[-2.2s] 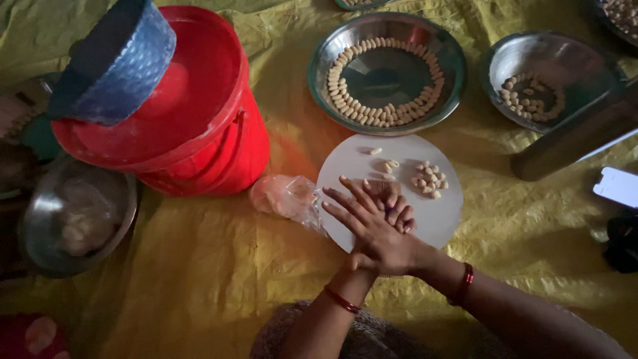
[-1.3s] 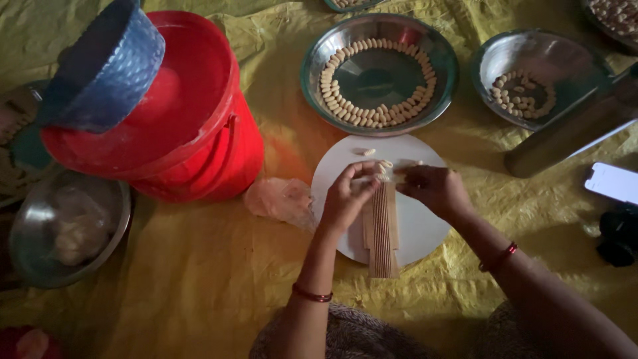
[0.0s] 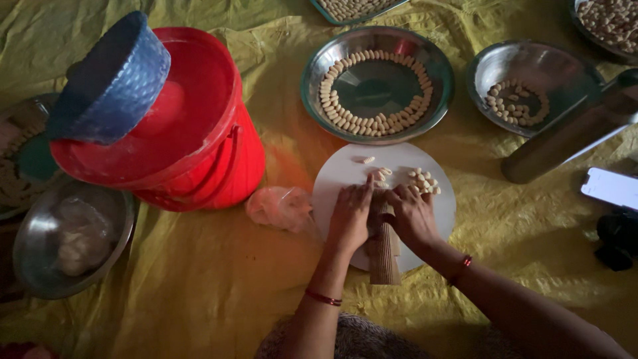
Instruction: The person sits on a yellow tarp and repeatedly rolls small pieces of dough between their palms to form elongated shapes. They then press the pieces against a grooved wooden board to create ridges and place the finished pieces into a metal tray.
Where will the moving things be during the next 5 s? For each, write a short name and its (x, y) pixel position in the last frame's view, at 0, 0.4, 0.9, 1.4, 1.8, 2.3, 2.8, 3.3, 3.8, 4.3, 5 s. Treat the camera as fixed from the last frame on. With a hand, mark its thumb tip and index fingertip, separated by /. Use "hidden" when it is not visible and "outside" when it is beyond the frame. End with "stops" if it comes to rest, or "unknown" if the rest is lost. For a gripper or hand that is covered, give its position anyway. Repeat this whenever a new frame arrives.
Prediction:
small oblong dough piece: hidden hidden hidden hidden hidden hidden hidden hidden hidden (361, 227) (376, 214)
left hand: (362, 213)/(369, 175) (361, 214)/(368, 173) (366, 219)/(367, 173) (366, 216)/(368, 173) (380, 182)/(380, 166) (344, 196)/(391, 172) (350, 198)/(385, 165) (353, 189)/(393, 170) (349, 189)/(372, 200) (320, 181)/(363, 163) (377, 228)/(372, 182)
right hand: (381, 218)/(383, 197) (384, 207)/(388, 187) (387, 200)/(395, 184) (427, 201)/(433, 188) (392, 203)/(398, 190) (340, 248)/(339, 183) (342, 262)/(329, 198) (340, 259)/(330, 198) (357, 251)/(327, 205) (364, 229)/(364, 216) (375, 220)/(371, 216)

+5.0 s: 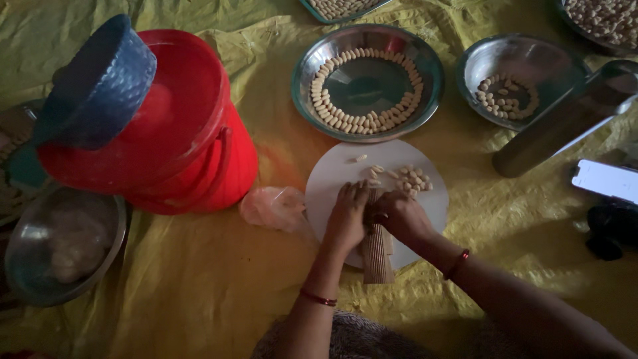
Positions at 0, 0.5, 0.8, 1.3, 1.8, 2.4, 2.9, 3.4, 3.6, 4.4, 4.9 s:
small oblong dough piece: (371, 212) (380, 204) (378, 186) hidden hidden hidden hidden hidden hidden hidden hidden
small oblong dough piece: hidden hidden hidden hidden hidden hidden hidden hidden (360, 224) (375, 219) (375, 210)
left hand: (372, 226)/(366, 179) (365, 216)/(366, 173) (363, 217)/(367, 175) (376, 228)/(365, 177) (375, 196)/(366, 171) (343, 197)/(373, 163) (341, 192)/(386, 172) (337, 187)/(382, 182) (316, 185)/(370, 163) (369, 230)/(362, 181) (366, 231)/(364, 174)
right hand: (370, 217)/(367, 214) (374, 206)/(377, 183) (378, 189)/(384, 175) (415, 164)/(422, 155) (435, 189)/(442, 188) (344, 254)/(323, 195) (346, 238)/(336, 180) (354, 225)/(329, 187) (363, 223)/(355, 203) (378, 224)/(377, 209) (376, 208)/(375, 191)

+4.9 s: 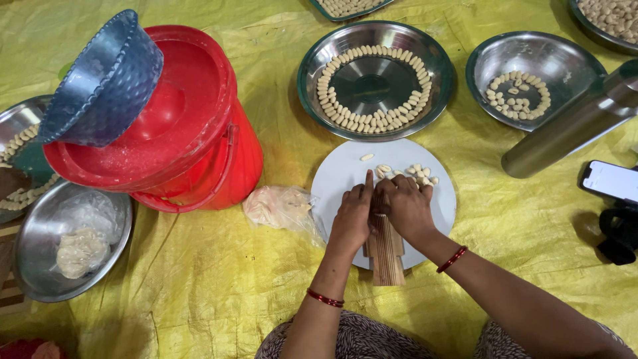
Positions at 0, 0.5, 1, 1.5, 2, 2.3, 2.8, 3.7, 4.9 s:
small oblong dough piece: (380, 210) (381, 201) (385, 194) (390, 184) stops
left hand: (370, 231)/(369, 173) (374, 231)/(364, 171) (377, 230)/(371, 172) (371, 200)/(378, 187) (370, 203)/(378, 190) (371, 203)/(375, 192) (373, 203)/(375, 192) (370, 203)/(371, 191) (359, 195)/(356, 177)
right hand: (381, 207)/(381, 191) (377, 206)/(381, 188) (404, 170)/(412, 152) (583, 200)/(559, 216) (621, 192)/(587, 214) (618, 202)/(581, 214) (617, 201)/(584, 202) (613, 170)/(600, 158) (405, 187)/(399, 173)

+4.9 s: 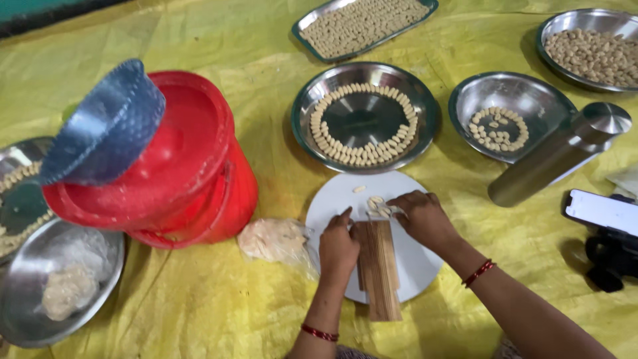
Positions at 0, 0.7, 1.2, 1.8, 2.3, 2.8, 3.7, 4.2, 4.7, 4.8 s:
small oblong dough piece: (359, 188) (359, 188) (359, 188) (359, 188) (359, 188) (359, 188) (383, 137) (392, 140) stops
small oblong dough piece: (376, 199) (376, 199) (368, 208) (389, 149) (382, 147) stops
right hand: (397, 215)/(391, 203) (379, 206)/(376, 191) (369, 217)/(373, 207) (389, 155)/(389, 150) (390, 144)/(380, 145) (386, 145)/(381, 144) (391, 142)/(389, 138) (398, 137)/(392, 135) (392, 139)/(390, 136) (391, 140)/(390, 136)

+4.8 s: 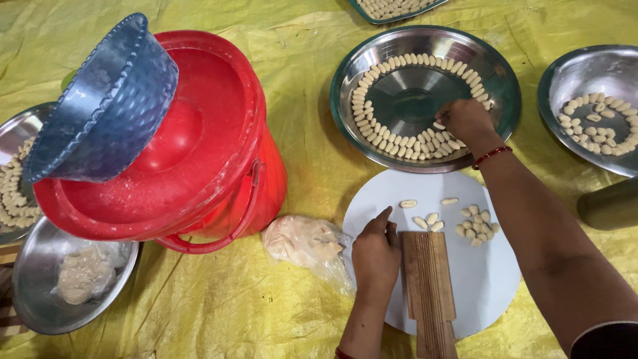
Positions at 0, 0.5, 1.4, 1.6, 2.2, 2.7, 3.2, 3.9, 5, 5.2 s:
small oblong dough piece: (449, 200) (449, 200) (448, 150) (449, 116) (440, 124) stops
small oblong dough piece: (408, 203) (408, 203) (408, 203) (408, 203) (408, 203) (409, 202) (453, 118) (446, 121) stops
right hand: (439, 123)/(439, 118) (437, 125)/(435, 122) (452, 153)/(450, 147) (446, 123)/(448, 115) (443, 122)/(440, 119) (412, 212)/(407, 199) (458, 116)/(453, 113) (450, 116)/(441, 113) (449, 207)/(432, 194) (442, 214)/(420, 210)

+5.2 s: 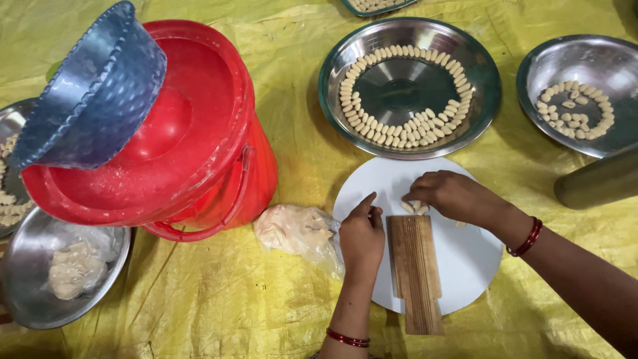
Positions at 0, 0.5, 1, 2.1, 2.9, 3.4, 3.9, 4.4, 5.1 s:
small oblong dough piece: (417, 203) (418, 189) (435, 109) stops
small oblong dough piece: (407, 206) (407, 206) (407, 206) (406, 208) (442, 102) (441, 108) stops
small oblong dough piece: (423, 210) (423, 210) (423, 210) (423, 210) (423, 210) (423, 210) (422, 213) (452, 105) (445, 103)
right hand: (429, 202)/(408, 199) (429, 186)/(420, 184) (437, 112)/(437, 104) (409, 208)/(404, 198) (441, 105)/(440, 98) (444, 100)/(441, 98) (431, 216)/(415, 211) (449, 113)/(450, 107) (446, 100)/(444, 96)

